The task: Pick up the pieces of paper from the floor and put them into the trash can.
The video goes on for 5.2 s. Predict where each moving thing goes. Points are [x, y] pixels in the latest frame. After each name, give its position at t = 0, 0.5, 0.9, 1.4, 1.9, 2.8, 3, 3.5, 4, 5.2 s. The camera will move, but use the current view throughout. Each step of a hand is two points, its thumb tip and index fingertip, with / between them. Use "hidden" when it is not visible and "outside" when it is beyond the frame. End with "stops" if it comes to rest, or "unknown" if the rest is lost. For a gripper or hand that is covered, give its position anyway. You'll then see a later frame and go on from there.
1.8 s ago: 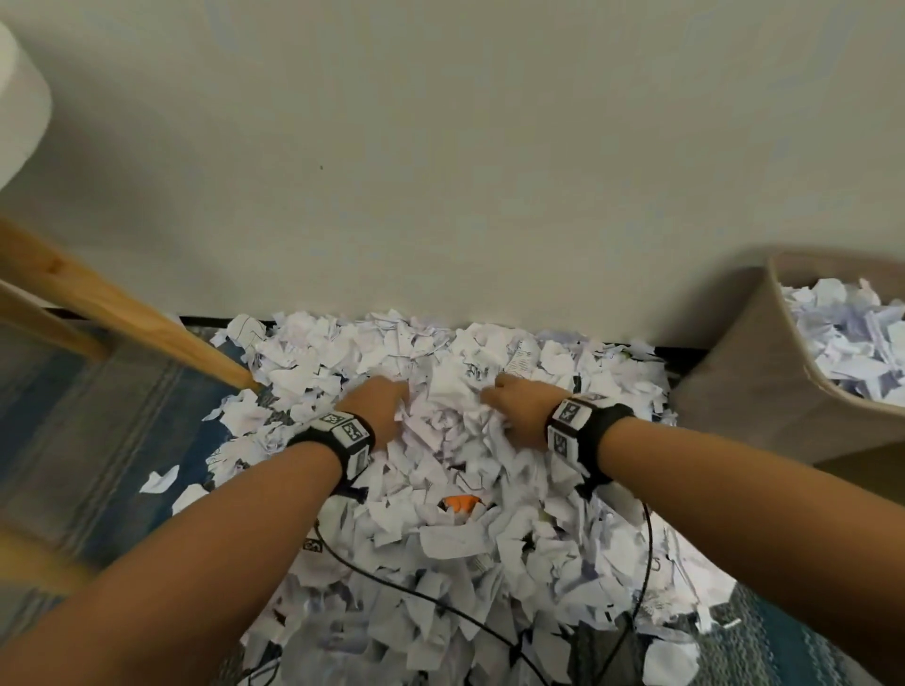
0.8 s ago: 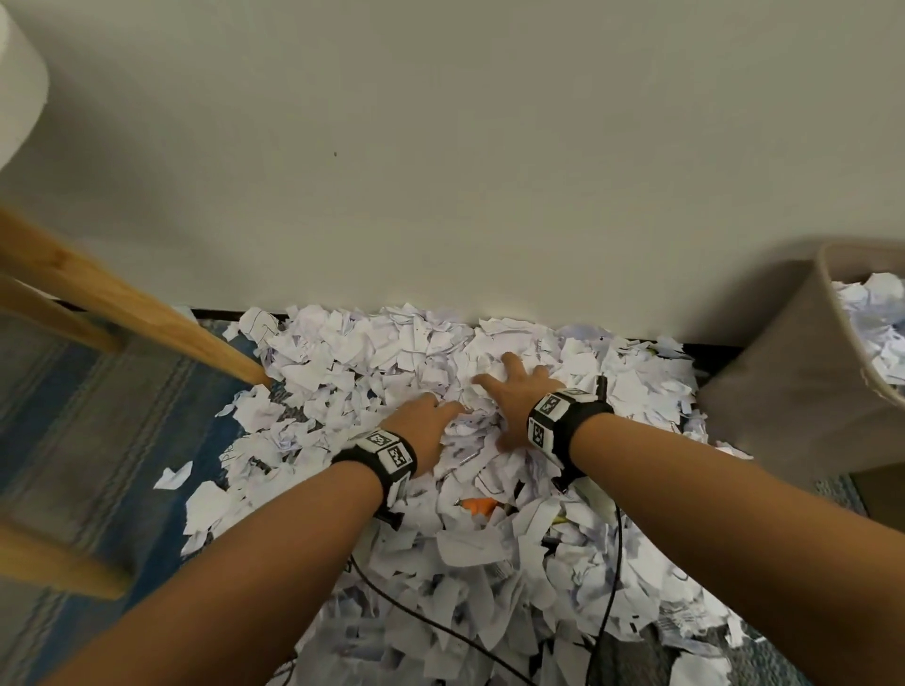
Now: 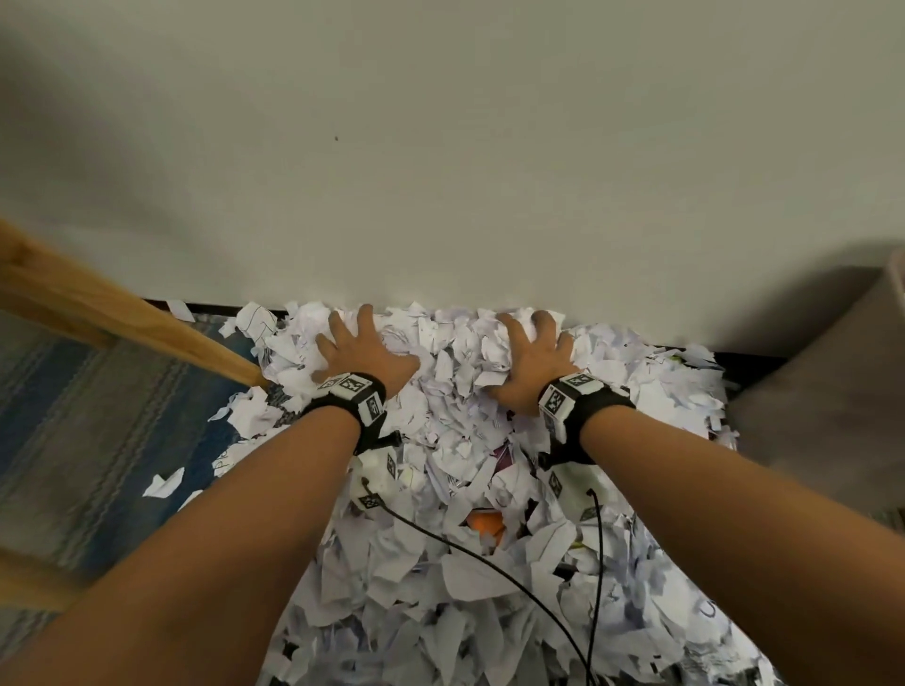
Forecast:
bunch of torn white paper: [455, 361] [458, 371] [455, 355] [484, 305] [550, 265] outside outside [895, 328] outside outside
left hand: [414, 362]/[372, 309] [436, 358]/[414, 325] [414, 345]/[414, 318] [412, 314]/[422, 299] [482, 286]/[466, 291] outside outside outside outside [560, 295]/[551, 299]
right hand: [479, 391]/[501, 319] [480, 409]/[484, 353] [508, 388]/[497, 356] [518, 311]/[512, 310] [609, 260]/[606, 276] outside outside outside outside [701, 355]/[719, 346]

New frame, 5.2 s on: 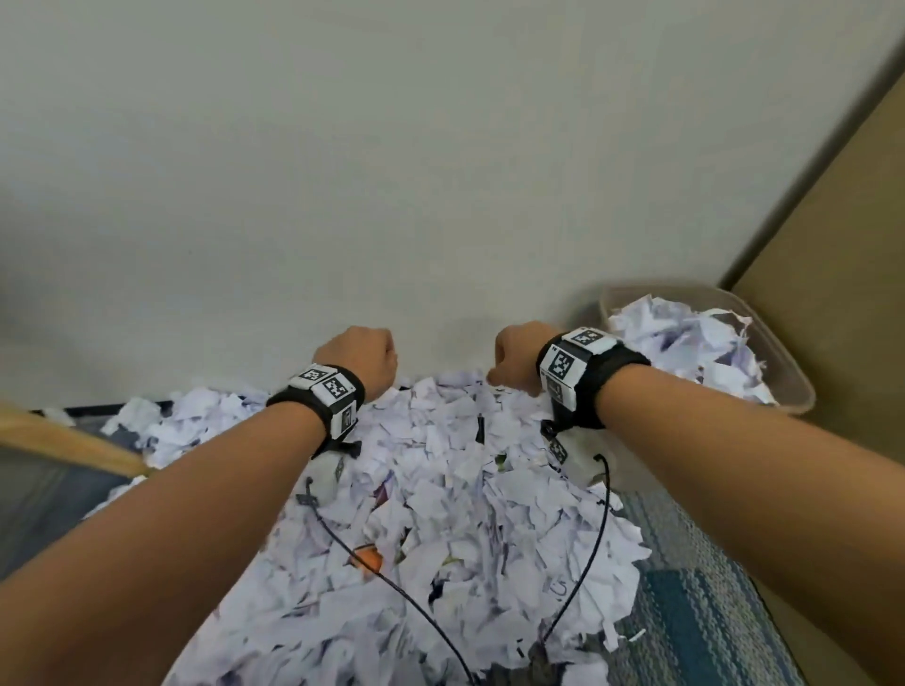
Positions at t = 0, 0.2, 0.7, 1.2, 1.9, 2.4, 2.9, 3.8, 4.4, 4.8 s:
bunch of torn white paper: hidden hidden hidden hidden hidden hidden hidden [353, 441] [376, 472] [346, 455]
left hand: [391, 348]/[390, 353] [281, 407]/[273, 404] [265, 451]/[249, 438] [163, 402]/[132, 410] [139, 430]/[124, 433] unknown
right hand: [491, 376]/[509, 368] [474, 434]/[486, 402] [372, 462]/[376, 406] [321, 460]/[330, 410] [313, 464]/[333, 415] [313, 467]/[332, 416] [315, 468]/[334, 419] [418, 442]/[390, 443] [392, 513]/[434, 436] [369, 508]/[386, 413]

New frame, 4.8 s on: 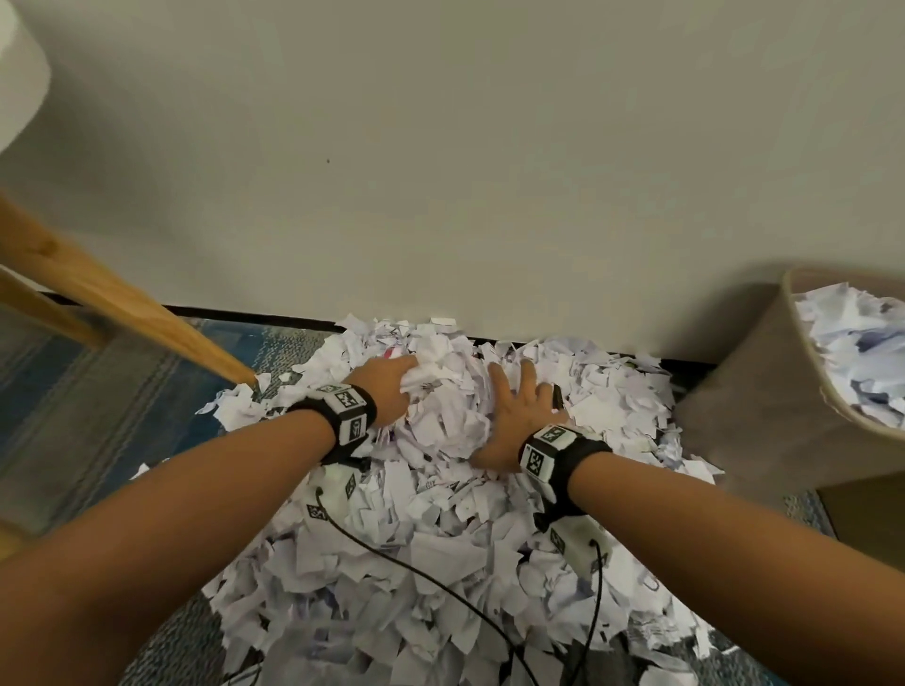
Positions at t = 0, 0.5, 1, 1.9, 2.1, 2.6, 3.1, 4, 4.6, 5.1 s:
bunch of torn white paper: [445, 403] [413, 393] [427, 388] [396, 405] [354, 452] [358, 467] [401, 370] outside [843, 342] [869, 353]
left hand: [403, 392]/[417, 370] [370, 371]/[376, 372] [364, 367]/[374, 365] [340, 394]/[351, 378] [328, 429]/[334, 402] [326, 505]/[340, 451] [339, 374]/[344, 381] [890, 189]/[904, 192] [867, 401]/[862, 330] [847, 419]/[869, 324]
right hand: [466, 461]/[491, 367] [449, 504]/[436, 428] [474, 432]/[484, 417] [417, 422]/[435, 431] [359, 512]/[365, 454] [408, 513]/[374, 472] [447, 380]/[443, 388] outside [856, 404]/[864, 368] [870, 420]/[871, 346]

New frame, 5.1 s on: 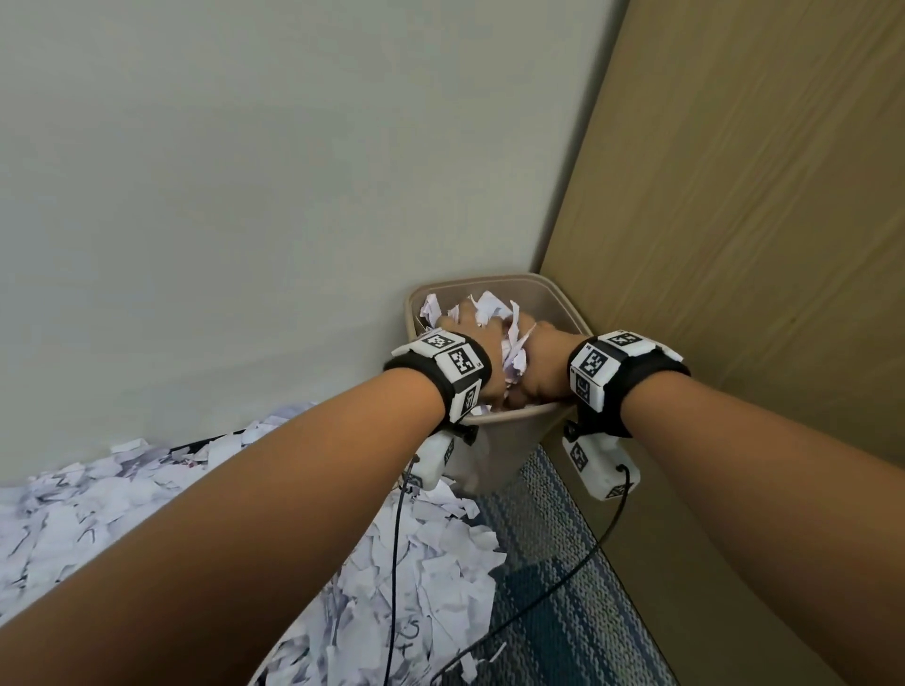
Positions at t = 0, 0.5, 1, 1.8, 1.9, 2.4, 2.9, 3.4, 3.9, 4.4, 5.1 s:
bunch of torn white paper: [506, 337] [506, 349] [495, 351] [477, 354] stops
bunch of torn white paper: hidden hidden hidden [107, 515] [96, 517] [123, 503] [99, 507] [68, 542] [87, 546] [83, 503] [240, 501]
left hand: [495, 403]/[493, 314] [505, 366]/[495, 283] [286, 351]/[289, 357] [21, 534]/outside [10, 528]/outside [123, 488]/[78, 469] [39, 511]/[53, 483] [50, 584]/[71, 519] [34, 577]/[66, 525] [12, 527]/[39, 497] [196, 542]/[232, 498]
right hand: [503, 400]/[496, 333] [513, 319]/[515, 279] [324, 354]/[350, 340] [203, 524]/[203, 450] [183, 525]/[188, 443] [130, 558]/[162, 452] [167, 509]/[157, 489] [98, 567]/[102, 482] [142, 544]/[125, 506] [137, 487]/[119, 479] [267, 518]/[277, 467]

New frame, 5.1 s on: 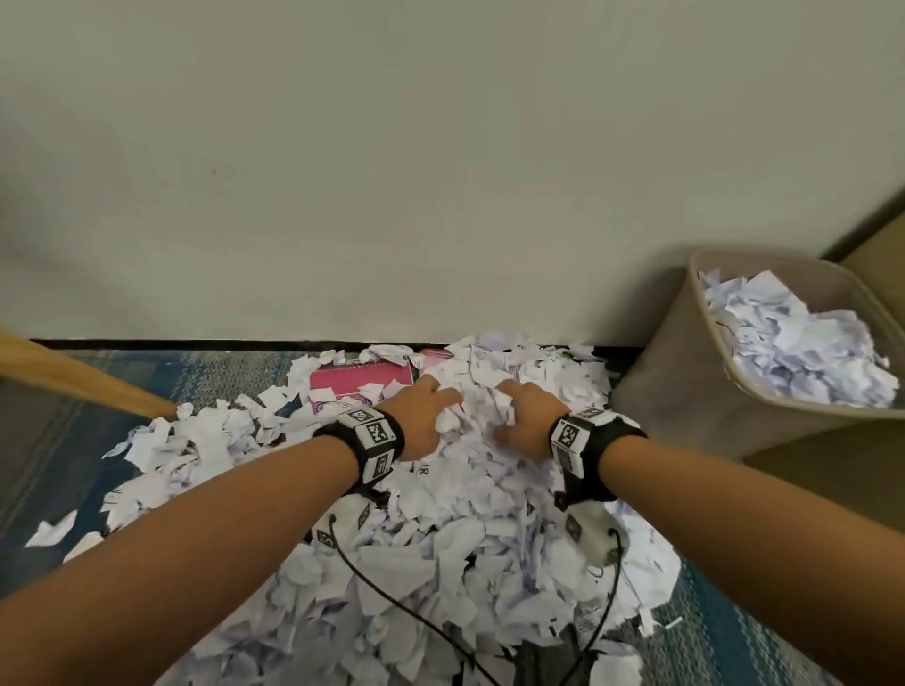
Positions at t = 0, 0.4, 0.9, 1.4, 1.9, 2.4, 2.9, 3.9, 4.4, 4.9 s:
bunch of torn white paper: [475, 406] [477, 468] [466, 379] [559, 264] outside [823, 305] [869, 324] [795, 337] [770, 338] [770, 338]
left hand: [435, 427]/[460, 401] [445, 515]/[472, 437] [412, 379]/[426, 375] [461, 283]/[478, 294] [835, 209]/[856, 202] [804, 356]/[771, 322] [859, 379]/[824, 295] [766, 360]/[753, 349] [692, 252]/[682, 259] [439, 582]/[430, 465]
right hand: [492, 428]/[497, 387] [516, 526]/[477, 428] [514, 391]/[502, 386] [583, 258]/[595, 269] [868, 270]/[860, 253] [794, 348]/[803, 287] [903, 302]/[890, 272] [797, 375]/[781, 340] [747, 253]/[753, 207] [551, 548]/[578, 440]

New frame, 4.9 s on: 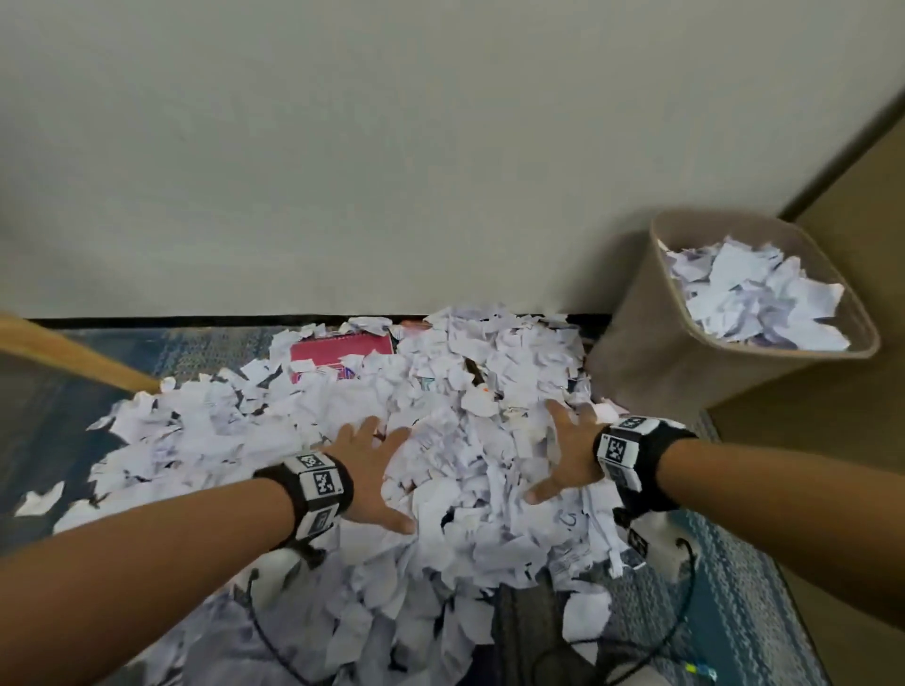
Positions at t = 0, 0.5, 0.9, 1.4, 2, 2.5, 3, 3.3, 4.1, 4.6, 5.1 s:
handful of white paper scraps: [407, 474] [420, 443] [337, 389] [287, 479] [228, 377] [239, 452] [251, 420] [261, 352] [306, 372] [304, 378] [306, 368]
handful of white paper scraps: [540, 450] [490, 442] [432, 390] [426, 430] [441, 403] [432, 416] [451, 403] [487, 383] [517, 406] [498, 452] [520, 388]
left hand: [418, 530]/[410, 426] [399, 446]/[410, 434] [315, 388]/[339, 383] [269, 515]/[302, 447] [206, 380]/[231, 373] [256, 497]/[248, 414] [243, 432]/[249, 418] [257, 347]/[254, 368] [290, 374]/[297, 362] [291, 376]/[295, 376] [293, 370]/[300, 367]
right hand: [524, 496]/[551, 398] [494, 464]/[502, 432] [441, 411]/[438, 393] [458, 488]/[410, 422] [454, 412]/[438, 396] [441, 431]/[438, 416] [452, 420]/[450, 401] [508, 402]/[491, 382] [494, 446]/[510, 372] [495, 499]/[491, 430] [535, 390]/[515, 376]

